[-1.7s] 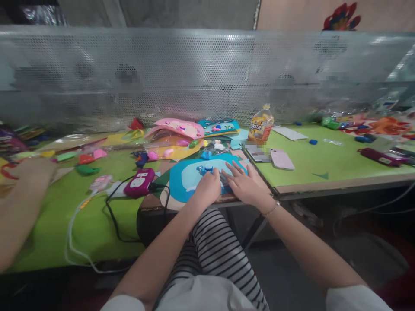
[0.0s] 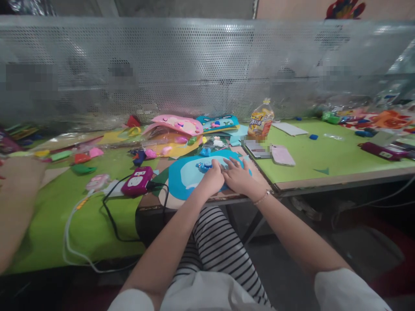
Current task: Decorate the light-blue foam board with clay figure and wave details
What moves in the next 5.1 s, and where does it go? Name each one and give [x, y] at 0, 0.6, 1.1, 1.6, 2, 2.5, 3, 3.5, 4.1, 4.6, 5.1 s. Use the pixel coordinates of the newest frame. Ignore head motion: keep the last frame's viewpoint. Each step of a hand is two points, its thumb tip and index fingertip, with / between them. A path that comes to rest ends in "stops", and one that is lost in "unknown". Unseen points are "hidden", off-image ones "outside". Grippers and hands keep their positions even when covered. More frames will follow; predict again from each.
right hand: [225, 173]/[221, 169] [228, 173]/[225, 171] [227, 174]/[222, 174] [227, 175]/[220, 169] [229, 174]/[225, 179] [229, 175]/[225, 180] [229, 175]/[223, 180] [228, 175]/[219, 173] [226, 175]/[220, 169] [225, 177]/[218, 170] [225, 176]/[217, 167]

